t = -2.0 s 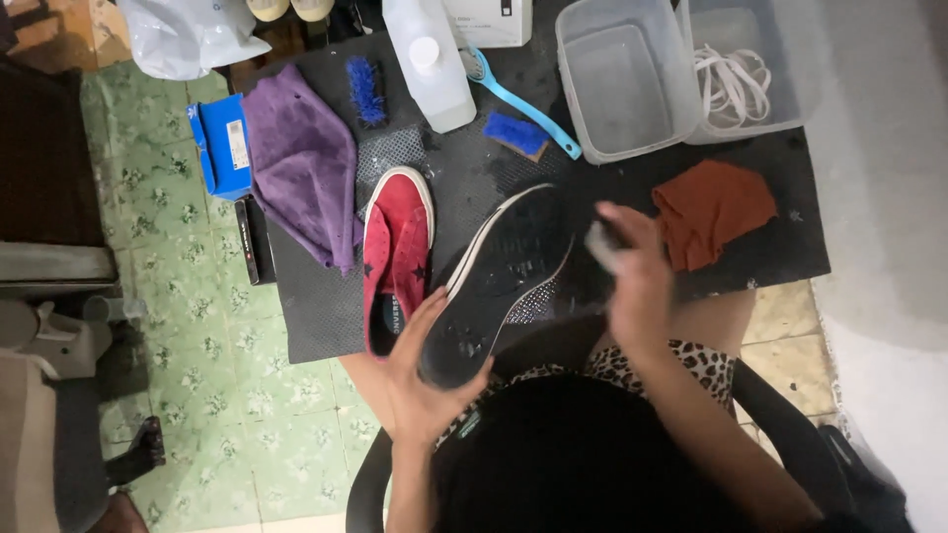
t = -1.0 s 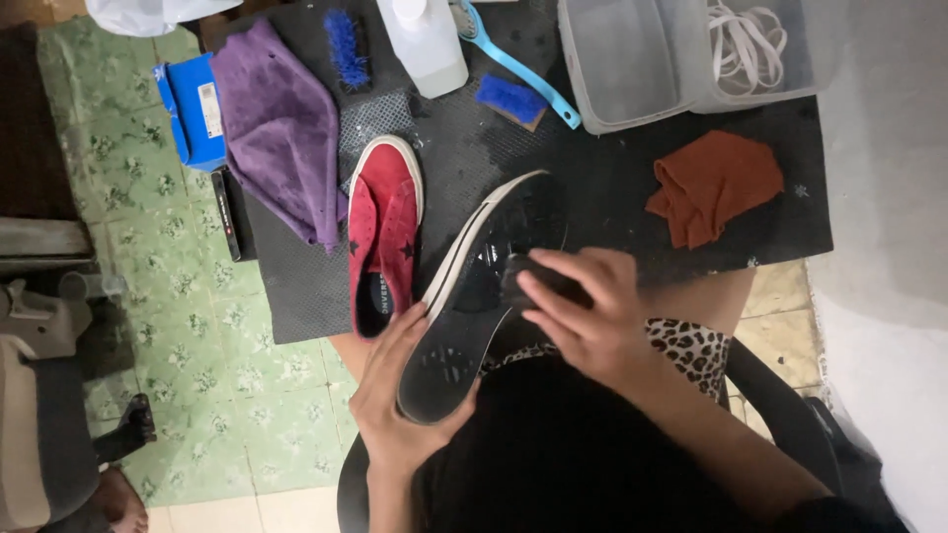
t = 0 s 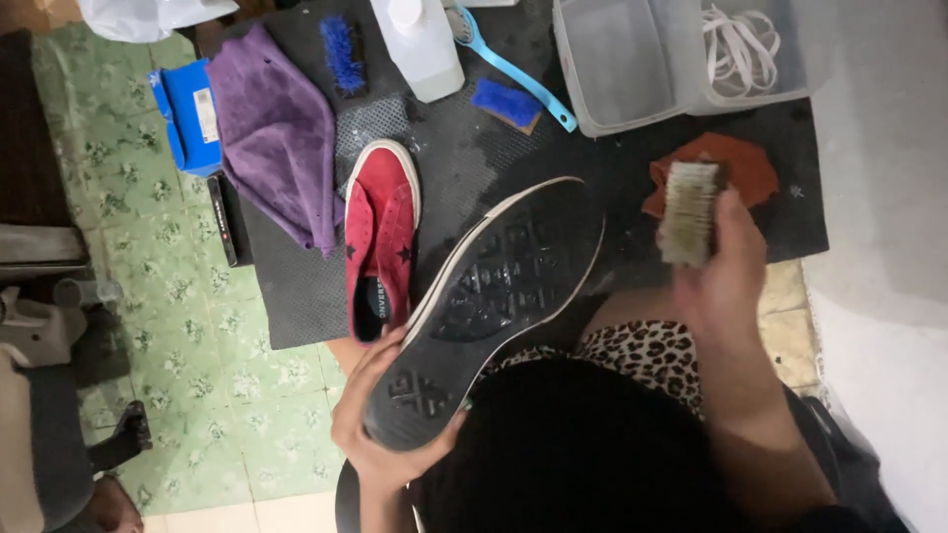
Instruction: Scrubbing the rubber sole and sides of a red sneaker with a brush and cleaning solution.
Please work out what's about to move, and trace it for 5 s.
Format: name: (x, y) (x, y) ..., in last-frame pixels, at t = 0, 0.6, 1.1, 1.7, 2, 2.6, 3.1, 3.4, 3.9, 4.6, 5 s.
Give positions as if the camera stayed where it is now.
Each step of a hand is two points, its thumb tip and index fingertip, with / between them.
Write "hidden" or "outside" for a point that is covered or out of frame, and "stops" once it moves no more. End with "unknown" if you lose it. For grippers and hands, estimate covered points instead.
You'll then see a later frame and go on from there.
red sneaker with black sole: (486, 306) (494, 311) (508, 307) (494, 300) (487, 299) (513, 296) (477, 245) (462, 246) (477, 253) (484, 264) (507, 244)
dark scrub brush with pale bristles: (692, 213) (659, 229) (664, 229) (664, 230) (669, 231) (580, 240) (509, 279) (504, 234) (632, 234) (553, 263) (466, 297)
left hand: (462, 412)/(398, 350) (471, 417)/(405, 357) (465, 431)/(402, 343) (424, 406)/(409, 329) (454, 416)/(389, 337) (521, 372)/(476, 310) (488, 329)/(441, 263) (482, 313)/(435, 245) (453, 283)/(391, 229) (477, 301)/(414, 247) (490, 323)/(432, 256)
right hand: (714, 201)/(696, 178) (689, 274)/(662, 183) (666, 279)/(663, 189) (701, 266)/(672, 198) (682, 273)/(684, 196) (531, 287)/(548, 211) (477, 314)/(479, 220) (479, 277)/(489, 197) (701, 229)/(622, 201) (544, 281)/(539, 231) (458, 327)/(433, 301)

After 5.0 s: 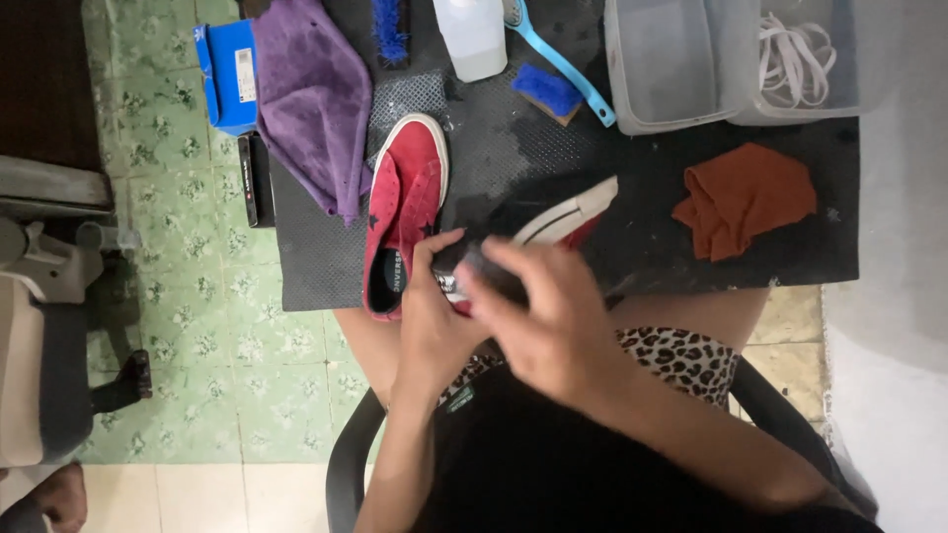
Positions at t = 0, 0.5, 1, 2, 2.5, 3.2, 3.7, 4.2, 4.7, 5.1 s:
red sneaker with black sole: (536, 230) (502, 253) (513, 253) (513, 249) (516, 245) (516, 246) (503, 272) (492, 254) (485, 249) (492, 268)
dark scrub brush with pale bristles: (492, 274) (531, 263) (590, 246) (613, 222) (615, 216) (618, 227) (556, 232) (539, 244) (504, 271) (545, 233)
left hand: (510, 306)/(458, 233) (517, 315)/(463, 240) (514, 305)/(451, 239) (517, 297)/(449, 229) (519, 296)/(451, 231) (522, 306)/(452, 238) (530, 307)/(464, 242) (508, 306)/(450, 242) (503, 308)/(454, 245) (512, 310)/(454, 244)
right hand: (480, 303)/(459, 273) (516, 276)/(509, 238) (590, 228)/(584, 180) (602, 264)/(625, 180) (601, 261)/(626, 178) (608, 260)/(630, 195) (533, 266)/(566, 191) (505, 284)/(534, 211) (478, 310)/(501, 230) (496, 286)/(524, 212)

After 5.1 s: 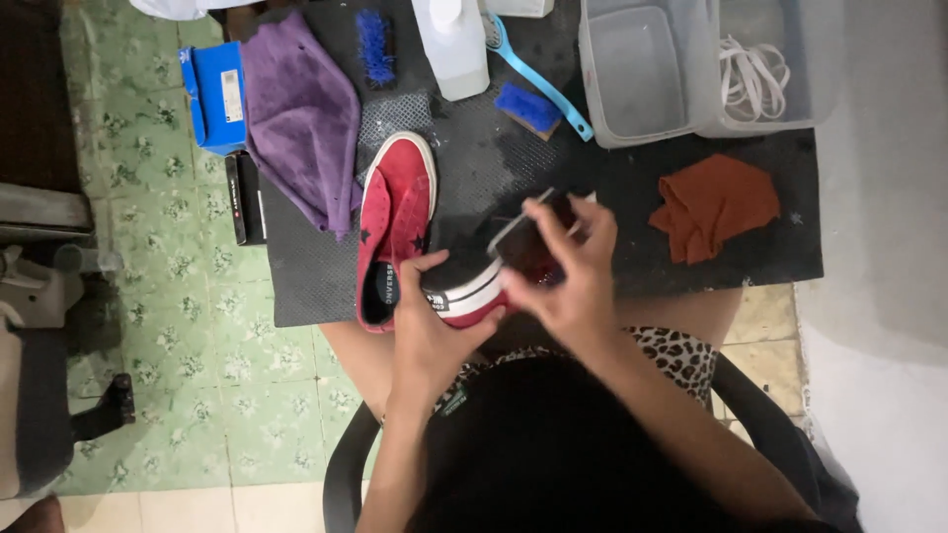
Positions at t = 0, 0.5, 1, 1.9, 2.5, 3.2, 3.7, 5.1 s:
dark scrub brush with pale bristles: (530, 240) (525, 246) (524, 256) (567, 225) (636, 236) (518, 260) (508, 268) (577, 214)
left hand: (501, 314)/(443, 252) (501, 317)/(448, 255) (497, 328)/(443, 252) (496, 311)/(434, 250) (462, 294)/(400, 261) (473, 289)/(411, 261) (470, 286)/(409, 263) (453, 283)/(403, 259)
right hand: (485, 292)/(510, 220) (483, 293)/(505, 228) (476, 316)/(489, 251) (524, 264)/(552, 201) (706, 203)/(614, 217) (512, 270)/(506, 240) (502, 282)/(495, 253) (548, 231)/(556, 199)

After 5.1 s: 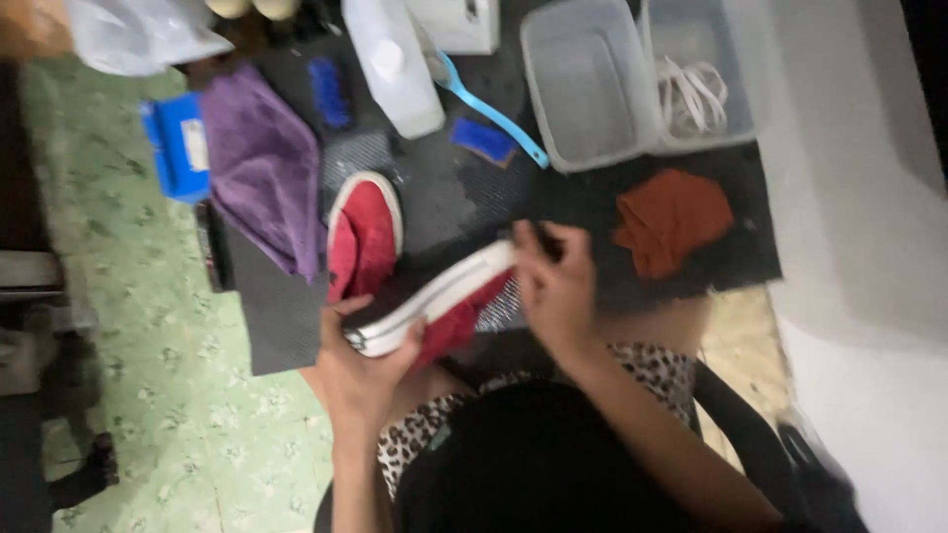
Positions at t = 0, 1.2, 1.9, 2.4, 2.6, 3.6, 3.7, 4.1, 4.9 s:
red sneaker with black sole: (437, 301) (438, 308) (423, 311) (432, 311) (421, 312) (430, 316) (420, 322) (431, 325) (399, 325)
dark scrub brush with pale bristles: (542, 244) (583, 252) (491, 264) (521, 264) (470, 289) (482, 289) (472, 295) (482, 281) (442, 320)
left hand: (424, 323)/(374, 302) (411, 312)/(357, 289) (419, 312)/(365, 293) (450, 339)/(363, 279) (460, 341)/(391, 291) (467, 351)/(394, 295) (470, 355)/(390, 296) (470, 357)/(390, 297) (442, 352)/(390, 298)
right hand: (516, 262)/(519, 231) (571, 270)/(587, 217) (466, 293)/(488, 236) (491, 280)/(523, 234) (437, 339)/(464, 269) (434, 347)/(457, 277) (440, 336)/(462, 269) (448, 329)/(471, 260) (426, 356)/(427, 289)

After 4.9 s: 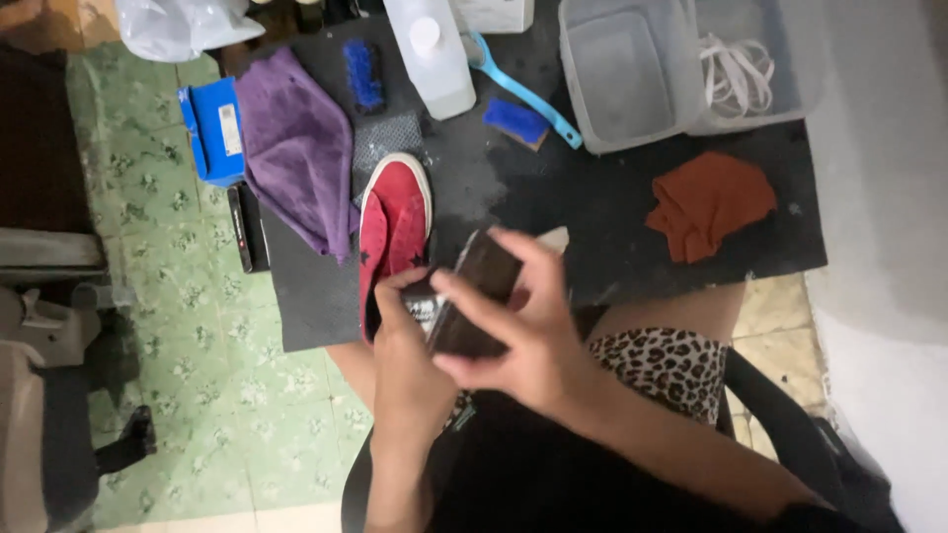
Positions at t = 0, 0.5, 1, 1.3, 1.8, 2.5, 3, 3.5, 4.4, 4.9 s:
red sneaker with black sole: (432, 301) (485, 291) (481, 290) (465, 293) (484, 285) (474, 274) (479, 275) (462, 281) (501, 313) (490, 312)
dark scrub brush with pale bristles: (477, 296) (603, 231) (575, 240) (529, 254) (550, 247) (577, 248) (574, 239) (537, 251) (593, 284) (523, 306)
left hand: (474, 329)/(424, 274) (491, 306)/(423, 255) (505, 321)/(418, 260) (502, 318)/(422, 259) (502, 323)/(439, 261) (487, 298)/(401, 250) (498, 296)/(413, 250) (481, 290)/(397, 248) (470, 323)/(454, 284) (487, 360)/(461, 297)
right hand: (459, 332)/(464, 264) (601, 233)/(602, 191) (543, 271)/(577, 210) (501, 292)/(529, 224) (530, 294)/(547, 227) (546, 278)/(575, 222) (530, 280)/(553, 215) (509, 291)/(530, 219) (616, 269)/(586, 233) (514, 328)/(491, 288)

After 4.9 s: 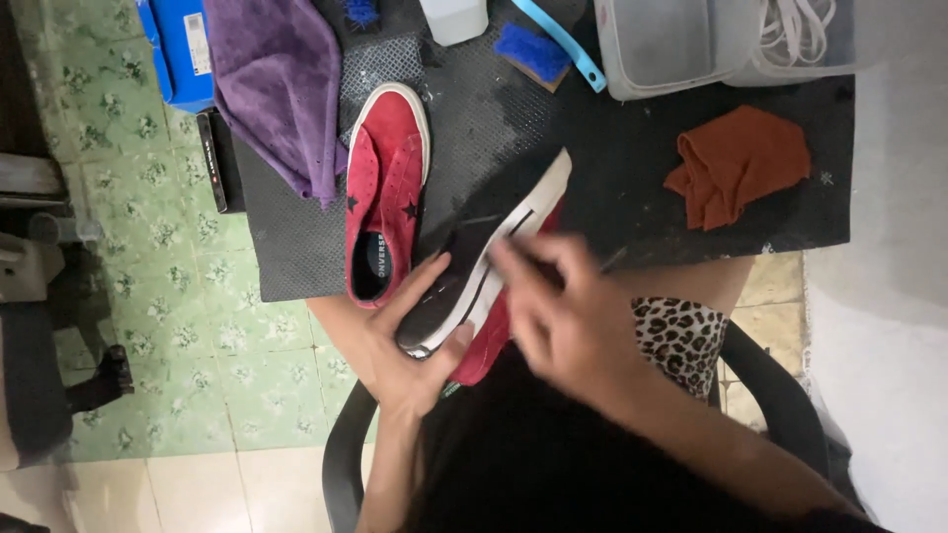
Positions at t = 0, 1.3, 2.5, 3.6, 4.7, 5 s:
red sneaker with black sole: (486, 271) (495, 242) (489, 248) (479, 269) (446, 223) (391, 250)
dark scrub brush with pale bristles: (530, 269) (568, 224) (636, 215) (600, 174) hidden hidden
purple cloth: (277, 83) (277, 83) (277, 83) (256, 68) (169, 22) (501, 128)
left hand: (480, 324)/(453, 254) (480, 326)/(457, 250) (468, 320)/(427, 241) (487, 324)/(448, 250) (446, 307)/(390, 209) (440, 287)/(395, 214)
right hand: (513, 292)/(490, 245) (528, 288)/(513, 238) (629, 215)/(641, 187) (282, 90)/(226, 45) outside (595, 219)/(575, 188)

